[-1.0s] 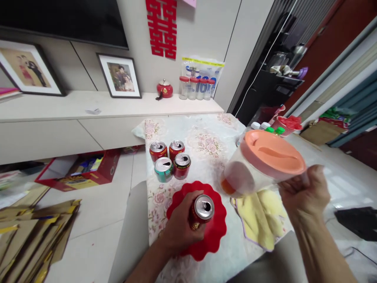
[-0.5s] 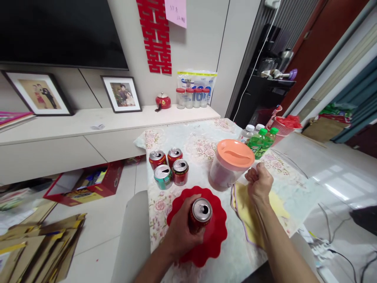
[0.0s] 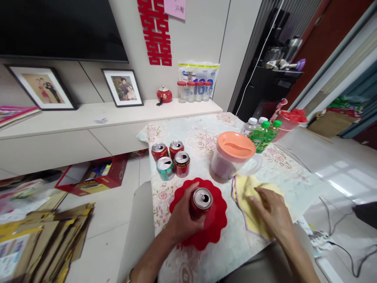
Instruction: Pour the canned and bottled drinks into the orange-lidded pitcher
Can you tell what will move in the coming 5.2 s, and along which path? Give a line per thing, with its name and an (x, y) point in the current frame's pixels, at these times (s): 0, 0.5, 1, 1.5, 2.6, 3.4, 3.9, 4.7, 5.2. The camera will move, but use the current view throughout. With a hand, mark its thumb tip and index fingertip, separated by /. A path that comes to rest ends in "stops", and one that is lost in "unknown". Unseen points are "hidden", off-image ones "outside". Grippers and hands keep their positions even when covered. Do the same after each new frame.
red drink can: (201, 204) (201, 204) (199, 205) (197, 201) (199, 201) (199, 204) (199, 201) (209, 208) (182, 199)
yellow cloth with purple trim: (254, 204) (240, 215) (208, 195) (209, 217) (209, 214) (218, 219) (210, 231) (227, 232) (244, 230)
left hand: (202, 217)/(198, 185) (208, 216)/(202, 191) (206, 216)/(203, 190) (205, 210)/(202, 190) (209, 213)/(202, 188) (210, 213)/(201, 193) (208, 210)/(201, 192) (224, 230)/(207, 185) (196, 210)/(176, 178)
right hand: (251, 195)/(253, 190) (244, 205)/(239, 195) (221, 201)/(209, 199) (210, 217)/(208, 226) (216, 189)/(211, 192) (222, 198)/(223, 200) (212, 205)/(208, 204) (227, 196)/(215, 191) unknown

